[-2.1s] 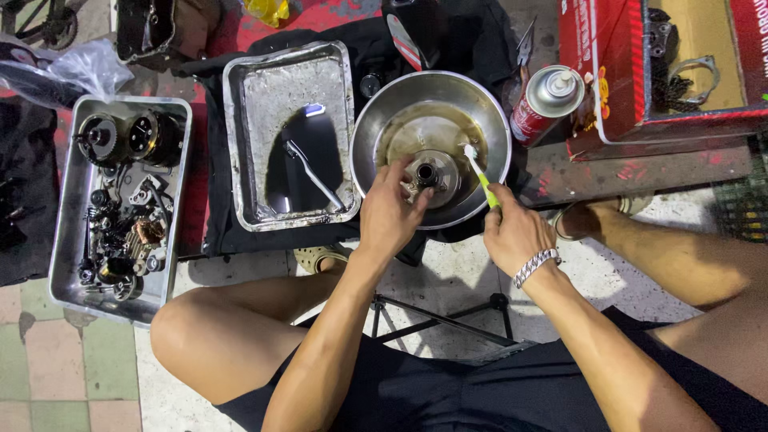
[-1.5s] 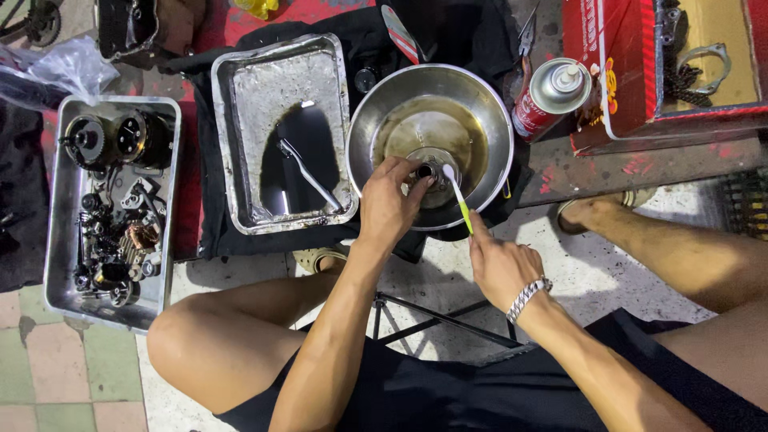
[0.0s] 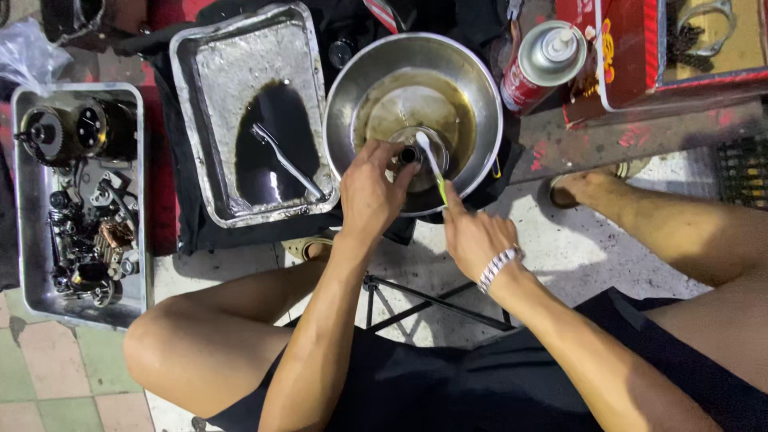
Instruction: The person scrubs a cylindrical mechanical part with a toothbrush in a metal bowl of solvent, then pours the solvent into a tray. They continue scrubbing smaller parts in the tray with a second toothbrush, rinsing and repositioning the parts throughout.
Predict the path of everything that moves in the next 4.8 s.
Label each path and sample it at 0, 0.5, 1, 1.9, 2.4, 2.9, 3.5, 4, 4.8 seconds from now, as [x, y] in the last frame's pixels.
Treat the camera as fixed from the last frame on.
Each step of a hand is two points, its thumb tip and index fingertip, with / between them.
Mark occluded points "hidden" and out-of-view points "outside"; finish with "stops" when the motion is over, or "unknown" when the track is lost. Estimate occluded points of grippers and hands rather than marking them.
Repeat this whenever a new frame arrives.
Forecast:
cylindrical metal clutch drum with gear shaft: [415, 160] [412, 152] [410, 153] [409, 152] [408, 152] [408, 153] [408, 152] [406, 155] [402, 137]
green and white toothbrush: [438, 174] [453, 179] [452, 172] [453, 173] [452, 173] [456, 171] [455, 174] [451, 179] [468, 149]
left hand: [416, 167]/[403, 146] [411, 158]/[400, 134] [413, 158]/[399, 134] [410, 158]/[399, 134] [409, 161]/[398, 135] [410, 161]/[397, 136] [409, 161]/[397, 136] [408, 162]/[397, 136] [358, 153]/[371, 155]
right hand: [449, 215]/[453, 179] [457, 222]/[464, 192] [459, 207]/[459, 182] [462, 206]/[463, 184] [458, 206]/[460, 182] [467, 205]/[467, 183] [463, 204]/[461, 180] [461, 213]/[463, 191] [484, 191]/[479, 188]

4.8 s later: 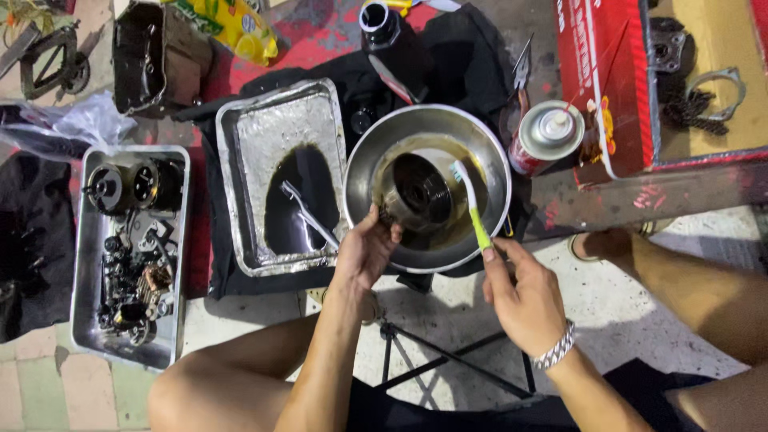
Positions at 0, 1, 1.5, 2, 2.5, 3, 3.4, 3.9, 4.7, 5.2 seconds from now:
cylindrical metal clutch drum with gear shaft: [415, 192] [419, 218] [416, 220] [413, 211] [406, 209] [411, 214] [409, 201] [414, 199] [401, 205] [397, 200]
green and white toothbrush: [474, 211] [460, 217] [461, 215] [453, 223] [458, 227] [459, 229] [474, 220] [480, 215] [461, 226] [459, 226]
left hand: [373, 206]/[386, 208] [392, 224]/[404, 215] [389, 225]/[404, 221] [384, 217]/[395, 209] [370, 209]/[383, 205] [365, 205]/[383, 199] [362, 200]/[376, 193] [398, 211]/[387, 191] [415, 224]/[396, 203] [414, 223]/[396, 204]
right hand: [488, 253]/[485, 248] [480, 267]/[477, 253] [480, 264]/[479, 249] [479, 271]/[480, 254] [488, 274]/[491, 257] [488, 274]/[490, 262] [498, 264]/[498, 251] [501, 260]/[499, 252] [483, 267]/[484, 258] [482, 265]/[483, 258]

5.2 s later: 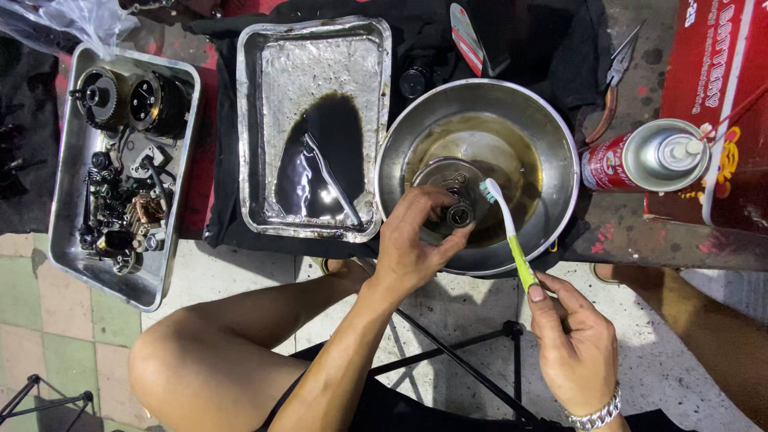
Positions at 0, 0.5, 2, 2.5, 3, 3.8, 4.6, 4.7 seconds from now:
cylindrical metal clutch drum with gear shaft: [451, 196] [475, 204] [442, 160] [433, 182] [450, 180] [420, 148] [433, 168] [432, 165]
green and white toothbrush: [512, 236] [565, 218] [562, 228] [558, 220] [554, 221] [511, 218] [610, 210] [606, 210]
round stainless steel bowl: [476, 176] [476, 176] [476, 176] [476, 176] [476, 176] [476, 176] [508, 173] [510, 174]
left hand: [466, 227]/[450, 201] [502, 254]/[478, 225] [412, 173]/[433, 164] [406, 165]/[431, 163] [412, 166]/[430, 161] [361, 151]/[384, 161] [381, 145]/[395, 162] [378, 138]/[393, 156]
right hand: [534, 292]/[531, 279] [581, 270]/[571, 260] [587, 301]/[576, 274] [580, 289]/[573, 266] [576, 287]/[568, 265] [537, 263]/[535, 261] [573, 242]/[584, 246] [574, 241]/[590, 253]

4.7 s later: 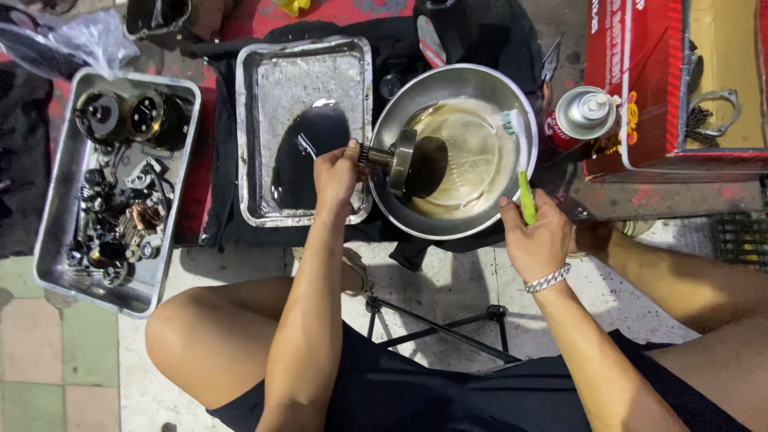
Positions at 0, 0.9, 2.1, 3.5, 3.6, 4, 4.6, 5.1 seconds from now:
cylindrical metal clutch drum with gear shaft: [398, 161] [395, 175] [426, 169] [434, 168] [432, 164] [429, 150] [413, 143] [415, 143]
green and white toothbrush: [522, 173] [519, 165] [509, 176] [498, 175] [502, 173] [498, 178] stops
left hand: [355, 140]/[367, 155] [373, 139]/[366, 157] [420, 175]/[439, 175] [417, 151]/[406, 136] [415, 150]/[405, 135] [388, 130]/[387, 123] [357, 122]/[369, 129] [361, 121]/[371, 130]
right hand: [504, 198]/[518, 208] [505, 191]/[519, 207] [507, 205]/[517, 208] [496, 206]/[530, 180] [500, 209]/[529, 187] [496, 211]/[523, 189] stops

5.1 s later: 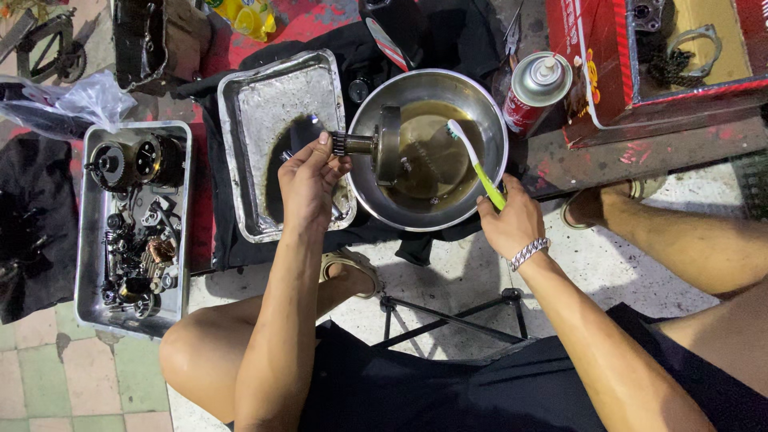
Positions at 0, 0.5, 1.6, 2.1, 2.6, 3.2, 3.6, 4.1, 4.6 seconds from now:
cylindrical metal clutch drum with gear shaft: [380, 145] [382, 146] [402, 156] [401, 161] [399, 161] [397, 159] [392, 158] [392, 137] [385, 139]
green and white toothbrush: [478, 166] [477, 166] [459, 166] [466, 164] [447, 166] [453, 193] [452, 192] [472, 169] [469, 174]
left hand: [322, 135]/[336, 141] [323, 136]/[337, 141] [358, 141]/[355, 133] [370, 150]/[362, 135] [377, 153]/[367, 137] [375, 153]/[365, 137] [369, 148]/[361, 136] [330, 132]/[340, 127] [330, 137]/[344, 136]
right hand: [482, 198]/[501, 173] [482, 200]/[503, 176] [478, 193]/[482, 177] [482, 193]/[486, 177] [464, 198]/[467, 174] [470, 222]/[469, 205] [474, 226]/[475, 212] [486, 200]/[492, 186] [482, 199]/[486, 188]

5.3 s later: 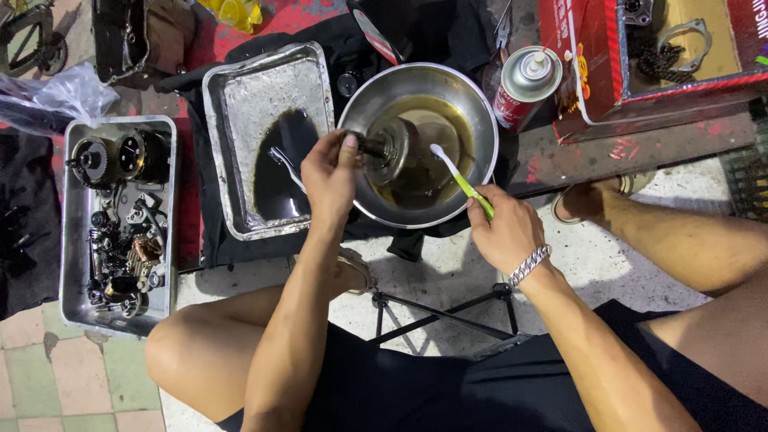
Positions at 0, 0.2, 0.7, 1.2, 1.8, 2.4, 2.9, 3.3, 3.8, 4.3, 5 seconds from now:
cylindrical metal clutch drum with gear shaft: [388, 150] [390, 152] [390, 162] [391, 167] [401, 164] [377, 160] [372, 159] [361, 152] [297, 129] [278, 157] [278, 166]
green and white toothbrush: [460, 179] [461, 172] [449, 165] [461, 158] [473, 155] [488, 171] [486, 159] [504, 159] [532, 148] [536, 112] [415, 42]
round stainless steel bowl: [416, 145] [416, 145] [416, 145] [416, 145] [416, 145] [416, 145] [422, 152] [427, 154] [436, 151] [416, 128] [322, 84]
left hand: [352, 138]/[352, 131] [340, 150]/[352, 154] [359, 180]/[372, 176] [371, 182]/[386, 176] [368, 182]/[377, 185] [355, 176]/[363, 187] [349, 176]/[355, 191] [336, 171]/[343, 186] [277, 159]/[292, 161] [267, 180]/[278, 182] [275, 181]/[290, 185]
right hand: [473, 200]/[477, 193] [474, 203]/[478, 191] [427, 192]/[420, 201] [417, 195]/[415, 192] [430, 192]/[430, 186] [478, 187]/[493, 199] [476, 201]/[475, 195] [489, 205]/[486, 199] [514, 202]/[513, 201] [514, 184]/[512, 181] [427, 113]/[432, 138]

